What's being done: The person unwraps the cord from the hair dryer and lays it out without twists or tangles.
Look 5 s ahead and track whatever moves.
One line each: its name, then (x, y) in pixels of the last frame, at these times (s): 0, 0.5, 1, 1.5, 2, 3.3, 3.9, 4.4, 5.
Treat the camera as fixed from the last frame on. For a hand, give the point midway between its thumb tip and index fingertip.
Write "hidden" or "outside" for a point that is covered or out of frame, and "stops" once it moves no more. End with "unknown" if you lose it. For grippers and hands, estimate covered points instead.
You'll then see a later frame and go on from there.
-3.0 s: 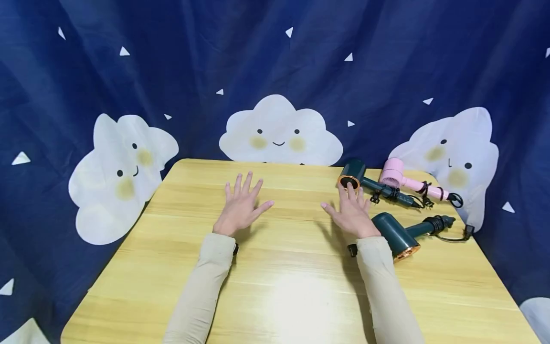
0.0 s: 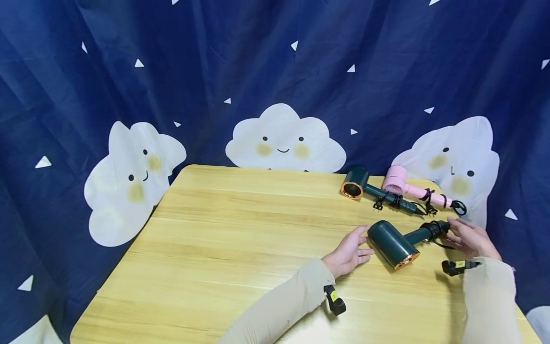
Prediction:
dark green hair dryer with black cord: (407, 240) (404, 241) (395, 240) (383, 232) (375, 227) (330, 208) (308, 202) (296, 200) (293, 197)
left hand: (370, 227) (370, 227) (364, 223) (353, 217) (344, 210) (300, 192) (281, 184) (269, 181) (266, 177)

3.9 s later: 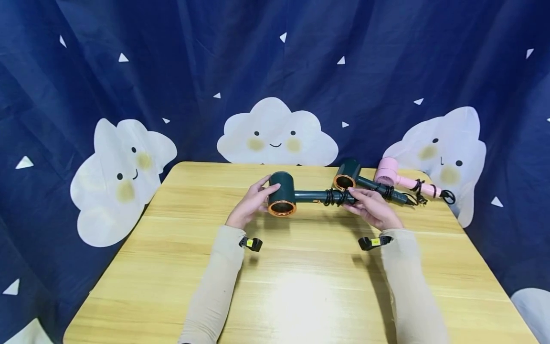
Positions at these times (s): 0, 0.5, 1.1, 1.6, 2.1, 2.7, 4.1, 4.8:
dark green hair dryer with black cord: (301, 196) (289, 194) (285, 192) (283, 192) (280, 190) (280, 193) (276, 198) (271, 198)
left hand: (273, 179) (262, 176) (258, 172) (256, 172) (254, 170) (267, 183) (265, 196) (261, 197)
right hand: (348, 191) (333, 189) (329, 187) (324, 187) (323, 187) (322, 187) (316, 192) (324, 188)

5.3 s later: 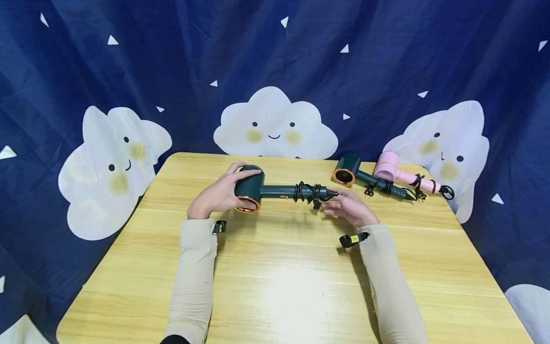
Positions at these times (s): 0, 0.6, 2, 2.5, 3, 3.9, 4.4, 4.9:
right hand: (327, 196) (320, 207) (334, 188) (334, 183) (332, 181) (323, 185) (320, 192) (321, 203)

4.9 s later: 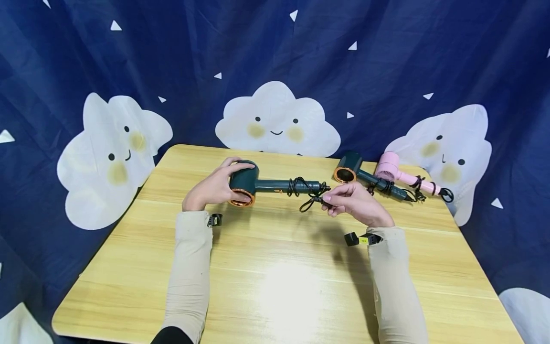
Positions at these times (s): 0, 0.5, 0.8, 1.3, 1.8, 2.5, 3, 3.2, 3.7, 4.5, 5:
dark green hair dryer with black cord: (263, 185) (263, 185) (263, 185) (265, 186) (268, 189) (270, 192) (271, 193) (271, 193) (270, 192) (265, 190) (263, 189)
right hand: (323, 200) (322, 206) (322, 208) (325, 203) (336, 193) (338, 182) (338, 177) (336, 176) (332, 177) (329, 188) (322, 202)

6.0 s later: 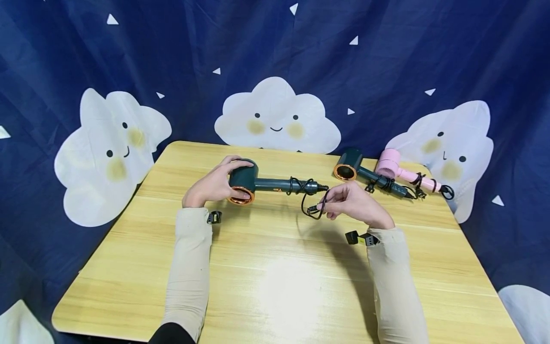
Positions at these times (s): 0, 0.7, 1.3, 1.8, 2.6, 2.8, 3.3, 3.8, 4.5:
dark green hair dryer with black cord: (262, 184) (262, 183) (264, 185) (269, 188) (274, 193) (274, 193) (271, 191) (269, 189) (265, 187)
left hand: (249, 181) (249, 181) (251, 182) (256, 185) (261, 189) (261, 188) (258, 187) (255, 186) (252, 183)
right hand: (322, 209) (322, 208) (326, 202) (332, 192) (333, 181) (333, 179) (332, 176) (330, 178) (320, 199)

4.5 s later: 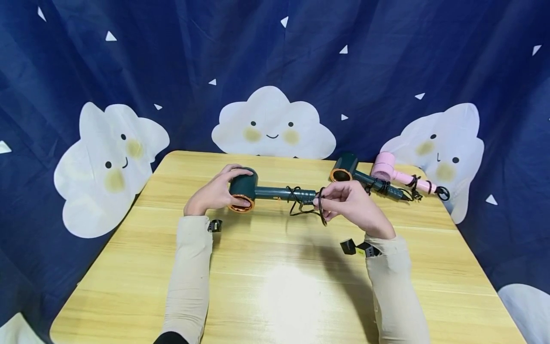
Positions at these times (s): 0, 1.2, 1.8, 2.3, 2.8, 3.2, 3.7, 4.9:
right hand: (315, 203) (318, 214) (325, 202) (328, 191) (332, 185) (335, 179) (337, 177) (330, 176)

